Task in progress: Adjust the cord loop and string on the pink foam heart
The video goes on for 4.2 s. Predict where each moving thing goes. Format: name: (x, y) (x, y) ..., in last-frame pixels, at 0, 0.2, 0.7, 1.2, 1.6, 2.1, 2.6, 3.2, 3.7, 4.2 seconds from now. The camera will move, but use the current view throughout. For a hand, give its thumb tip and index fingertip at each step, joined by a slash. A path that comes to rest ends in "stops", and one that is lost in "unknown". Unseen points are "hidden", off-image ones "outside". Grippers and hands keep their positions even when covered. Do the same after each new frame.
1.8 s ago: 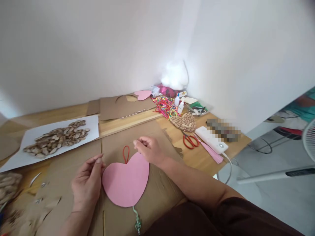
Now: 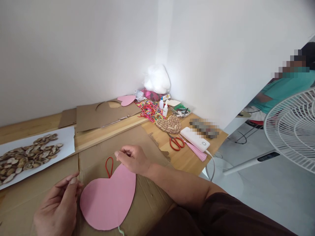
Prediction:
right hand: (115, 154)/(120, 162) (115, 154)/(119, 162) (116, 154)/(120, 162) (116, 153)/(119, 161) (116, 152)/(121, 160) (118, 154)/(117, 152) (118, 154)/(119, 154) (120, 149)/(126, 157) unknown

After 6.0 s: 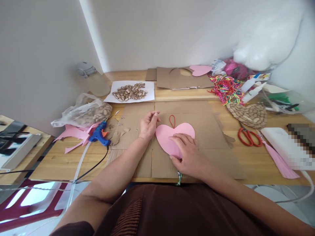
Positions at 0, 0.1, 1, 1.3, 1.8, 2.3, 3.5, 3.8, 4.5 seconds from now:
pink foam heart with red loop and green tassel: (175, 140) (174, 140) (176, 140) (177, 140) (177, 141) (178, 140) (178, 131) stops
left hand: (157, 113)/(159, 113) (157, 113)/(159, 113) (171, 134)/(171, 118) (168, 152)/(173, 118) (166, 156)/(175, 121) (168, 156)/(175, 121) (171, 133)/(169, 116) (176, 146)/(173, 120) (167, 124)/(166, 123)
right hand: (174, 154)/(169, 139) (174, 155)/(169, 139) (184, 190)/(185, 188) (187, 185)/(188, 187) (184, 188)/(188, 180) (182, 186)/(185, 170) (183, 184)/(181, 163) (184, 183)/(180, 164) (189, 132)/(187, 134)

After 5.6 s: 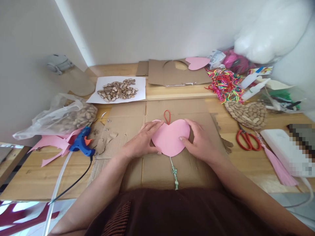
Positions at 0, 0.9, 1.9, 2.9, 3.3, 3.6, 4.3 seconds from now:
left hand: (163, 153)/(165, 123) (157, 153)/(157, 152) (156, 152)/(157, 154) (156, 147)/(149, 128) (160, 152)/(148, 121) (152, 146)/(143, 121) (164, 141)/(160, 117)
right hand: (183, 137)/(184, 120) (180, 138)/(183, 122) (179, 138)/(182, 122) (181, 136)/(182, 122) (182, 138)/(182, 122) (182, 137)/(183, 122) (193, 128)/(192, 117)

